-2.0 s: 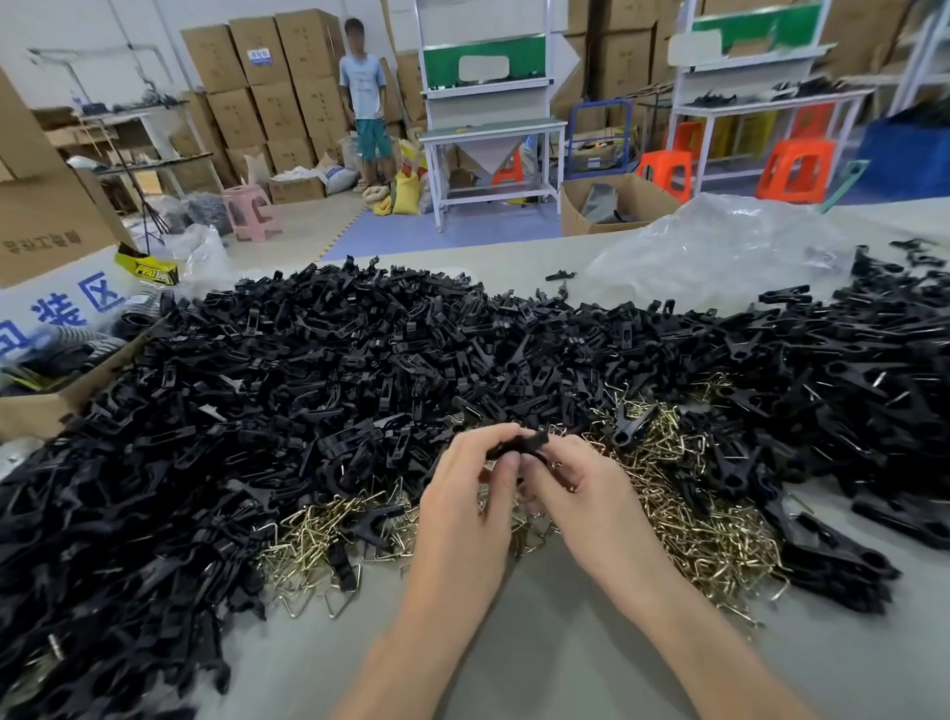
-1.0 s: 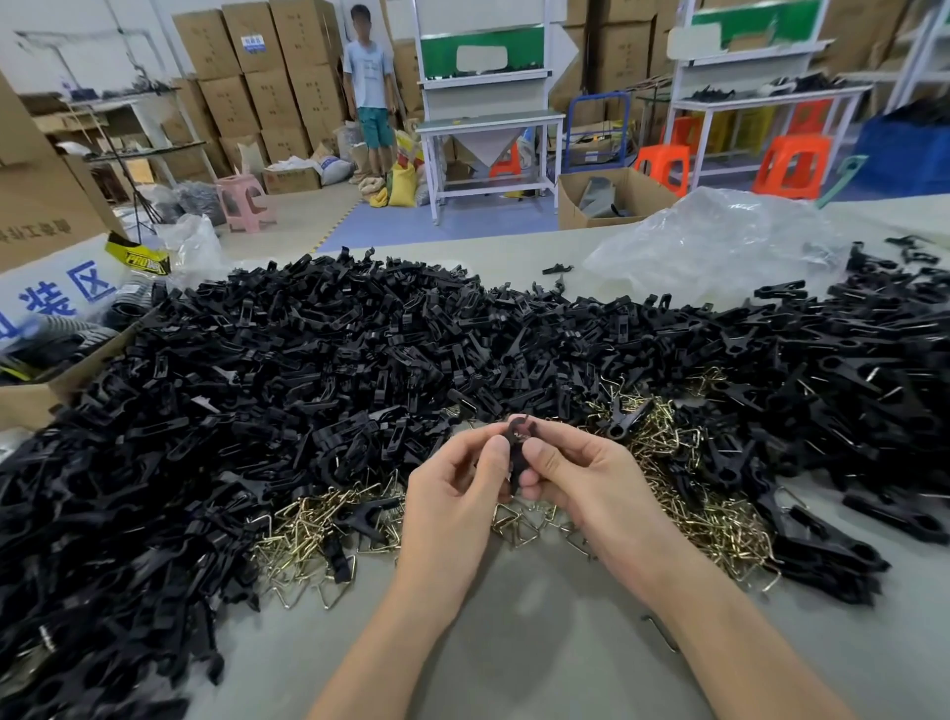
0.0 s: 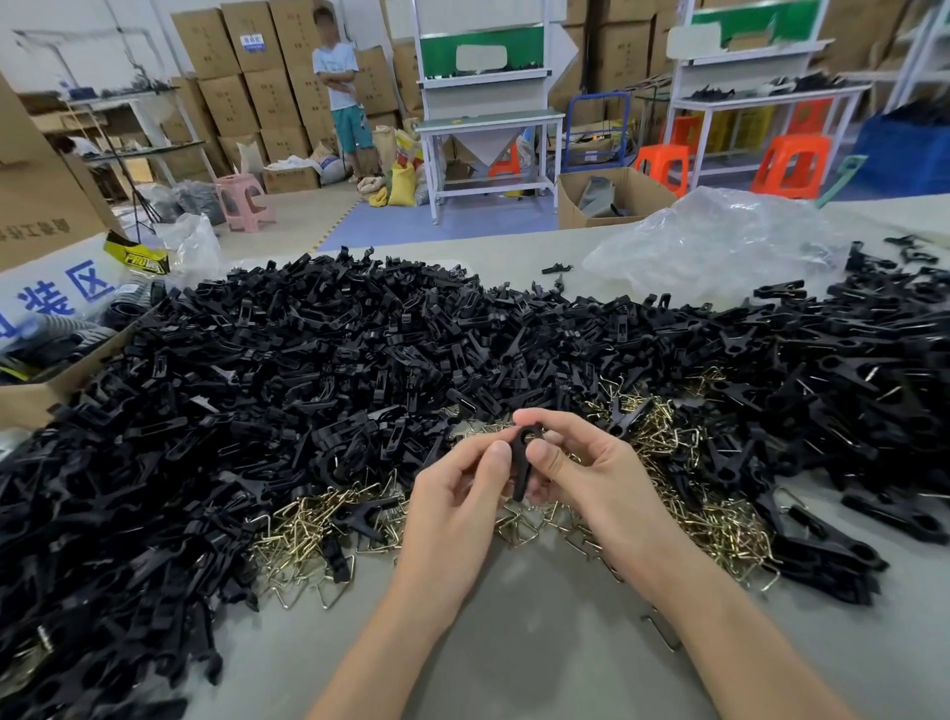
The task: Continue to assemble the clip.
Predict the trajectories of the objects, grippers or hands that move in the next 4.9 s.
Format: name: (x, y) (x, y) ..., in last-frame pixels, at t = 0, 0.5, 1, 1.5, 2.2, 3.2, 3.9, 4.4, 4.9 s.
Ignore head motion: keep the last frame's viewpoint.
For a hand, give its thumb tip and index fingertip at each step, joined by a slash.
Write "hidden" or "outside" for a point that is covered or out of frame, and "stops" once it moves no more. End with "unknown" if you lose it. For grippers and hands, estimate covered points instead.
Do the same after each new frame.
black plastic clip: (521, 456) (568, 402) (564, 409) (561, 411) (560, 410) (519, 443) (519, 443) (517, 444) (509, 450)
left hand: (498, 445)/(528, 429) (536, 506)/(525, 481) (534, 497)/(531, 495) (554, 502)/(532, 494) (488, 461)/(507, 459) (494, 444)/(505, 457) (493, 442)/(502, 457) (495, 443)/(500, 461) (517, 442)/(540, 446)
right hand: (522, 447)/(508, 412) (595, 407)/(590, 389) (591, 409)/(583, 391) (587, 409)/(582, 392) (588, 411)/(582, 392) (536, 445)/(529, 419) (536, 446)/(533, 422) (532, 453)/(531, 429) (529, 450)/(514, 428)

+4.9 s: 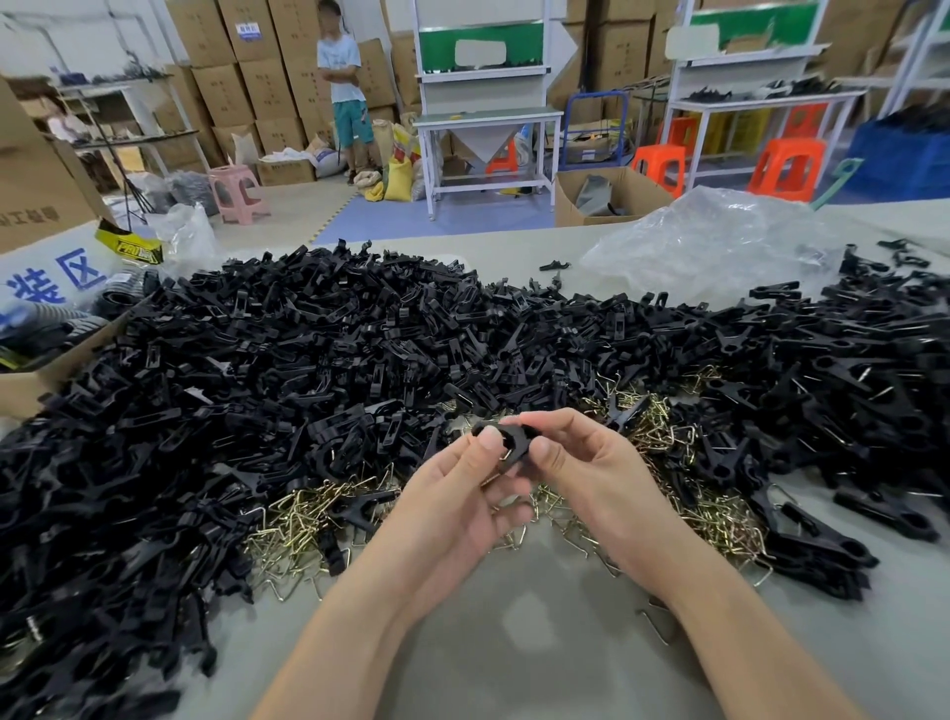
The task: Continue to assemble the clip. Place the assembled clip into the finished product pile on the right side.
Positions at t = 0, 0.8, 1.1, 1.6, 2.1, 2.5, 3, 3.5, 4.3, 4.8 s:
black plastic clip: (508, 444) (496, 455) (488, 442) (480, 440) (476, 438) (514, 432) hidden hidden hidden hidden
left hand: (516, 435)/(539, 440) (496, 419)/(546, 441) (499, 421)/(533, 451) (503, 433)/(527, 445) (501, 422)/(525, 460) (484, 415)/(533, 424) (486, 426)/(520, 429) (493, 467)/(518, 432) (499, 358)/(489, 331) (472, 339)/(454, 325)
right hand: (527, 444)/(513, 422) (504, 460)/(488, 424) (492, 465)/(485, 417) (494, 472)/(487, 414) (491, 457)/(481, 406) (542, 415)/(512, 402) (811, 256)/(743, 263) (523, 430)/(506, 393) (538, 428)/(521, 397) (532, 425)/(514, 387)

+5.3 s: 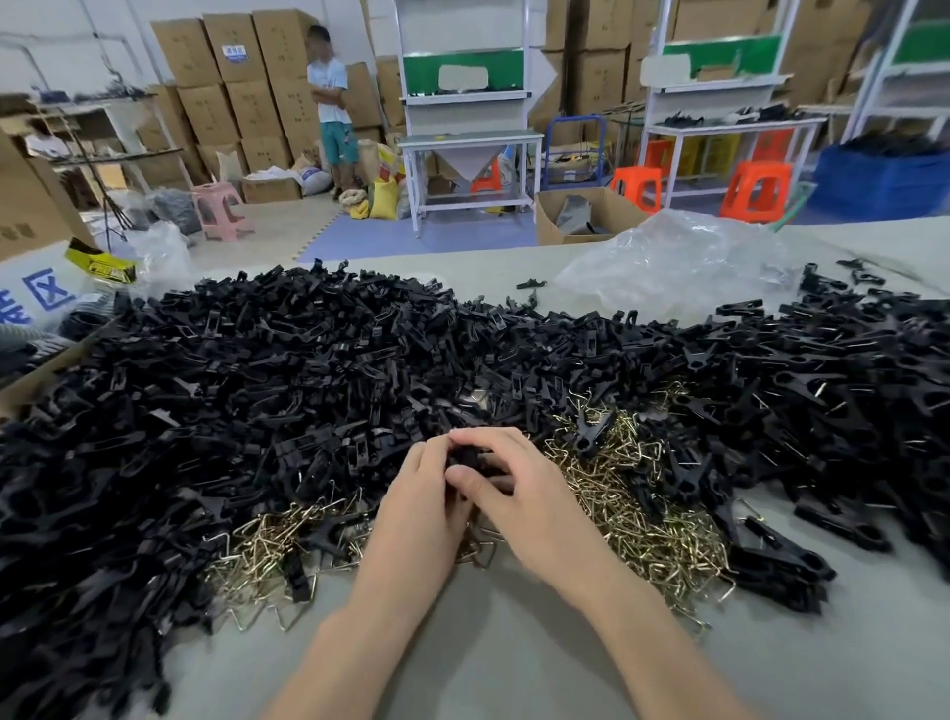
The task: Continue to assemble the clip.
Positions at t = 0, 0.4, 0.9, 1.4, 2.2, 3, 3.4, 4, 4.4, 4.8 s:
black plastic clip: (469, 459) (492, 453) (522, 442) (501, 424) (478, 446) (478, 450) (535, 404) (560, 402) (517, 416) (499, 427)
brass wire spring: hidden hidden hidden hidden hidden hidden hidden (524, 486) (483, 451) (458, 442)
left hand: (463, 484)/(468, 447) (469, 465)/(469, 437) (457, 449)/(458, 434) (473, 455)/(466, 429) (451, 444)/(466, 422) (464, 452)/(473, 437) (492, 468)/(493, 442) (525, 487)/(527, 492) (473, 448)/(483, 448) (455, 438)/(456, 444)
right hand: (453, 468)/(443, 434) (516, 416)/(481, 433) (540, 397)/(517, 413) (510, 433)/(494, 405) (485, 446)/(483, 418) (484, 449)/(483, 409) (553, 410)/(558, 388) (566, 403)/(575, 383) (532, 420)/(535, 397) (512, 437)/(515, 409)

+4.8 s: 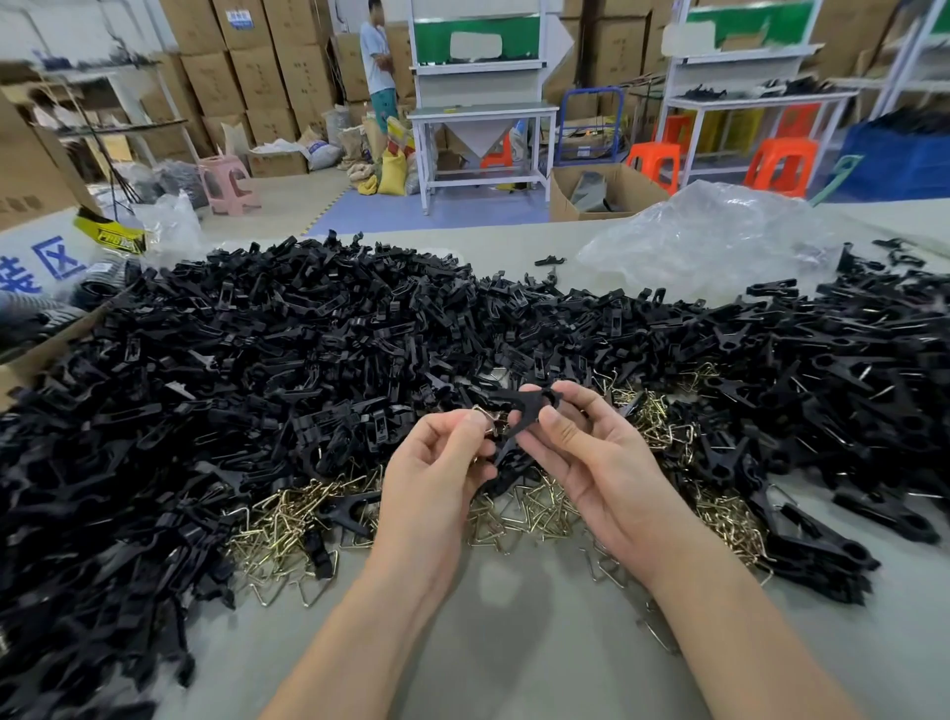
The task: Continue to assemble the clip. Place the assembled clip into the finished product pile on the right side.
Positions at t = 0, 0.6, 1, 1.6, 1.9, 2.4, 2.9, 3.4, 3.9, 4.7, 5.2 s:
black plastic clip: (528, 405) (504, 417) (516, 415) (521, 427) (520, 433) (520, 434) (518, 445) (508, 452) (504, 442) hidden hidden
left hand: (481, 416)/(484, 422) (466, 412)/(473, 421) (499, 427)/(520, 430) (503, 421)/(537, 408) (502, 434)/(531, 406) (508, 447)/(530, 411) (509, 452)/(525, 429) (499, 450)/(512, 435) (494, 435)/(517, 417) (499, 446)/(526, 434) (479, 390)/(446, 347)
right hand: (544, 416)/(544, 387) (519, 438)/(527, 409) (534, 419)/(533, 392) (532, 417)/(517, 393) (537, 432)/(518, 398) (549, 428)/(523, 405) (539, 445)/(513, 422) (535, 449)/(514, 426) (529, 440)/(510, 422) (558, 391)/(544, 362) (549, 407)/(528, 380)

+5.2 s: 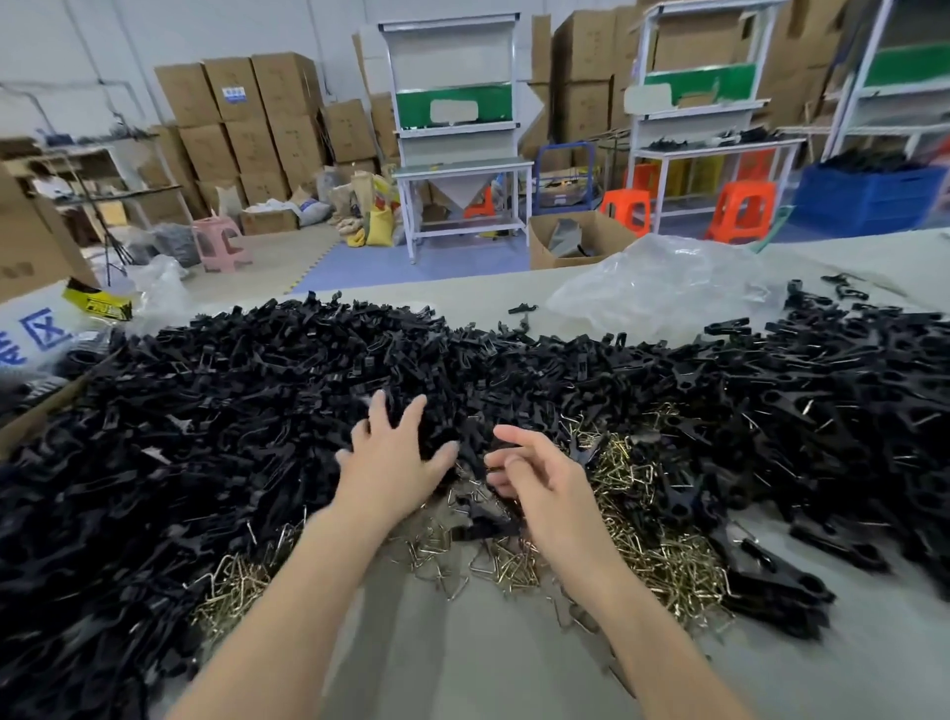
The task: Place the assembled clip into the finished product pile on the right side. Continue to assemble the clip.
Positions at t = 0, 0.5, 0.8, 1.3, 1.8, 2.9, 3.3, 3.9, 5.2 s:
black plastic clip: hidden (400, 426) (452, 455) (471, 470) (494, 461) (477, 471) (509, 440) (586, 406) (497, 456)
left hand: (450, 441)/(418, 399) (417, 414)/(413, 414) (437, 462)/(441, 437) (470, 481)/(476, 454) (419, 469)/(440, 444) (467, 483)/(472, 455) (460, 483)/(465, 456) (539, 526)/(538, 516) (468, 471)/(479, 491)
right hand: (513, 456)/(491, 431) (510, 453)/(501, 419) (464, 473)/(458, 431) (485, 469)/(473, 446) (505, 456)/(501, 423) (486, 463)/(482, 421) (534, 434)/(524, 414) (599, 407)/(585, 391) (517, 460)/(513, 435)

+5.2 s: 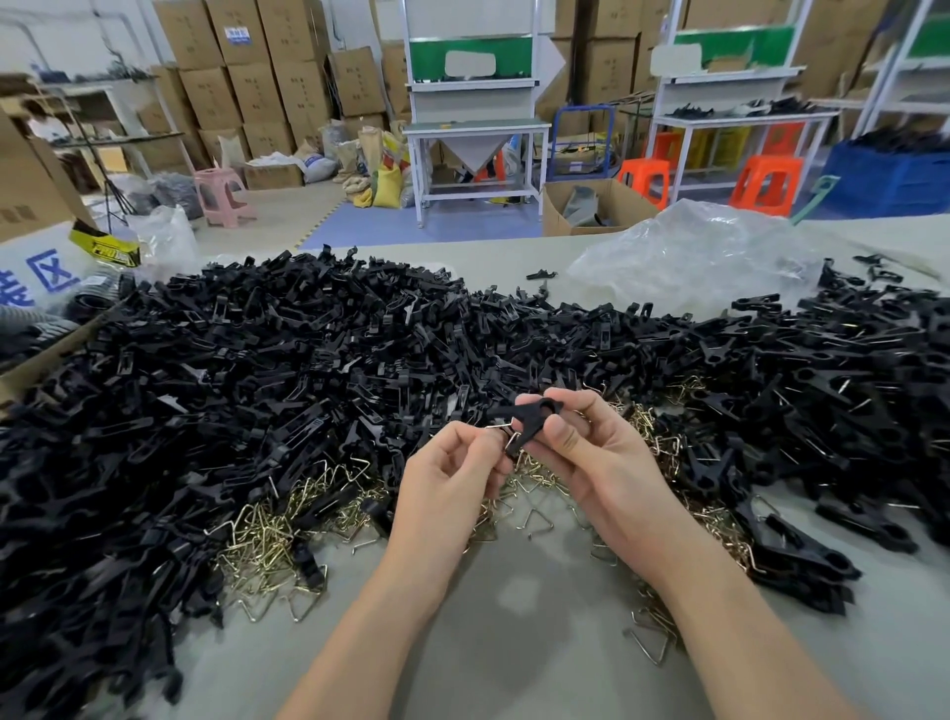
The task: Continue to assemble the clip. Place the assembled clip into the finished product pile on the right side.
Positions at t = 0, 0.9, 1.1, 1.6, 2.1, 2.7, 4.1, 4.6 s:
black plastic clip: (527, 419) (526, 441) (517, 447) (499, 459) (507, 456) (500, 450) hidden hidden
left hand: (496, 433)/(508, 453) (526, 439)/(535, 427) (517, 434)/(538, 422) (492, 424)/(516, 434) (502, 427)/(525, 431) (499, 423)/(522, 435) (504, 461)/(500, 423) (482, 446)/(474, 410)
right hand: (548, 424)/(544, 399) (530, 425)/(502, 420) (524, 435)/(501, 450) (510, 463)/(497, 463) (521, 455)/(505, 464) (517, 452)/(500, 463) (539, 453)/(531, 431) (545, 448)/(536, 426)

